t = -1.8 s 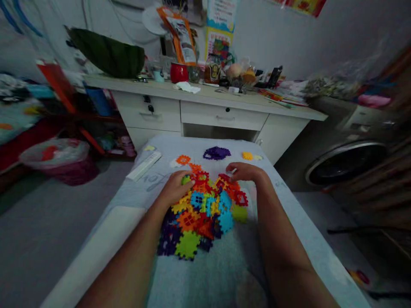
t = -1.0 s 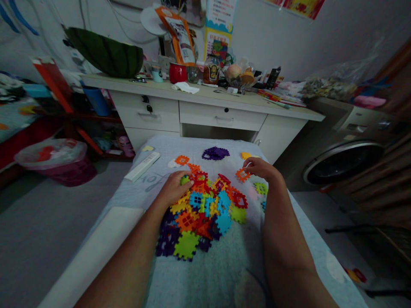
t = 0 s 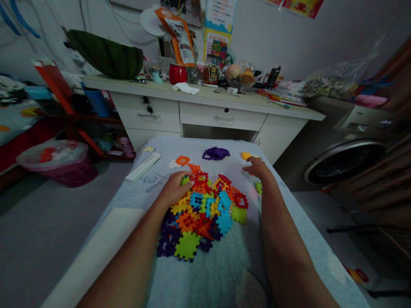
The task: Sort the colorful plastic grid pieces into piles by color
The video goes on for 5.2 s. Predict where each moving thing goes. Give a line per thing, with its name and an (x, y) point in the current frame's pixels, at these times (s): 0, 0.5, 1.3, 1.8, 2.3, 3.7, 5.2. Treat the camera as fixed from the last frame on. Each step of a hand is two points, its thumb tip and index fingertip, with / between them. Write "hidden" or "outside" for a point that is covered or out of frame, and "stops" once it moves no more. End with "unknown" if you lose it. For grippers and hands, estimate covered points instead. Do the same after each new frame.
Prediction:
orange grid piece: hidden hidden (220, 180) (221, 180) (247, 169) (257, 171) (257, 171)
right hand: (244, 169)/(246, 163) (222, 186)/(219, 181) (232, 188)/(231, 185) (236, 192)/(230, 186) (250, 165)/(250, 166) (231, 189)/(228, 184) (237, 178)/(237, 171)

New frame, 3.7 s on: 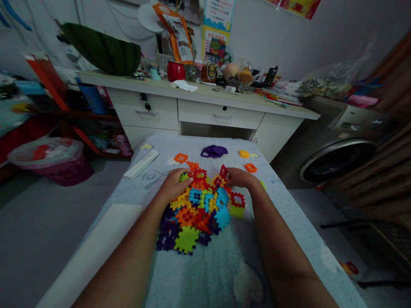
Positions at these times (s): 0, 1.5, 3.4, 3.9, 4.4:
red grid piece: (223, 173) (229, 178) stops
yellow grid piece: hidden (235, 172) (251, 153) stops
right hand: (229, 186)/(226, 181) (234, 175)/(234, 169) (252, 153)/(254, 150) (237, 162)/(236, 160) (234, 180)/(230, 177)

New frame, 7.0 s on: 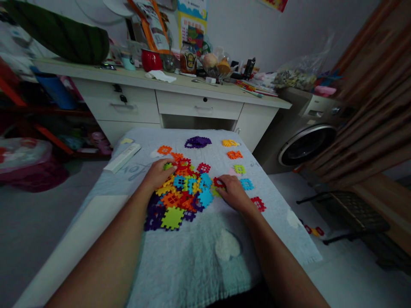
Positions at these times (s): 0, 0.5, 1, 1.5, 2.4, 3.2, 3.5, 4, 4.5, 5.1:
red open square piece: (219, 183) (232, 180) (258, 198) stops
light blue grid piece: (205, 181) (205, 181) (205, 181) (205, 181) (207, 179) (250, 180) (247, 182) stops
left hand: (176, 168)/(175, 163) (175, 167)/(175, 164) (176, 168)/(175, 164) (175, 169)/(175, 165) (175, 169)/(174, 166) (176, 168)/(175, 165) (176, 168)/(176, 165) (175, 168)/(176, 165) (160, 156)/(165, 157) (162, 159)/(163, 157)
right hand: (216, 189)/(217, 181) (235, 176)/(232, 174) (262, 190)/(260, 191) (265, 193)/(264, 193) (205, 183)/(205, 174) (251, 181)/(253, 175) (248, 180)/(251, 178) (226, 171)/(225, 168) (178, 155)/(174, 152) (174, 159)/(173, 158)

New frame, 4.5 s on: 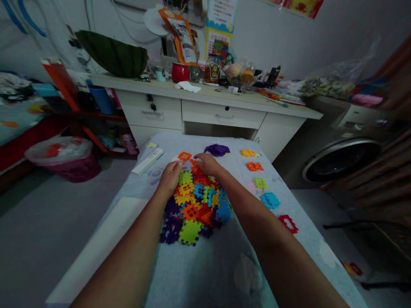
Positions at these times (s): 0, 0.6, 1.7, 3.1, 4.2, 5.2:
orange grid piece: (185, 157) (188, 163) (201, 171) (252, 165) (254, 166) hidden
orange grid piece: hidden hidden hidden (211, 175) (212, 175) (255, 164)
left hand: (181, 164)/(185, 164) (183, 166)/(184, 164) (193, 174)/(195, 170) stops
right hand: (198, 163)/(193, 159) (193, 166)/(192, 165) (210, 171)/(206, 165) (258, 168)/(259, 165) (217, 172)/(213, 170) (262, 168)/(258, 164)

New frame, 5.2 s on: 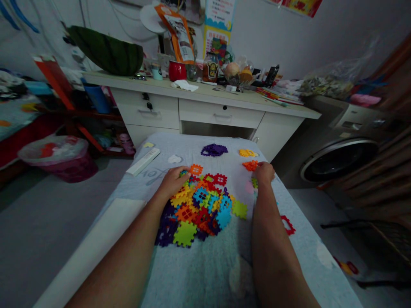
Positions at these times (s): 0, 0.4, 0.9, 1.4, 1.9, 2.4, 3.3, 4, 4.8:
orange grid piece: (196, 169) (196, 169) (196, 172) (199, 170) (229, 159) (245, 164) stops
red grid piece: (220, 180) (220, 180) (220, 180) (220, 180) (220, 180) (220, 180) (219, 183) (222, 179) (287, 201)
right hand: (260, 168)/(256, 164) (218, 168)/(215, 165) (200, 176)/(198, 173) (202, 174)/(201, 167) (234, 159)/(233, 156) (252, 165)/(247, 162) (224, 180)/(221, 179) (226, 180)/(222, 179) (293, 203)/(290, 202)

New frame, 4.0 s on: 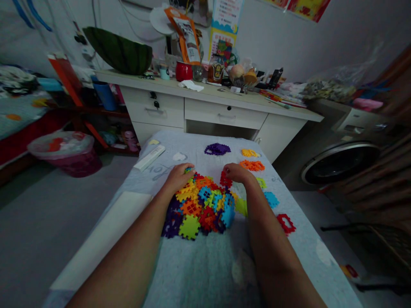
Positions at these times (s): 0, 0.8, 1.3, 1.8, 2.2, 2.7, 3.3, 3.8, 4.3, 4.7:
red grid piece: (225, 176) (288, 199) (289, 222) (289, 224) (290, 226) (292, 229) (292, 229) hidden hidden hidden
red window grid piece: (226, 183) (226, 183) (226, 183) (226, 183) (226, 183) (227, 181) (267, 200) (278, 222) (285, 224) (285, 224)
right hand: (229, 178)/(225, 177) (294, 202)/(291, 201) (297, 225)/(288, 219) unknown

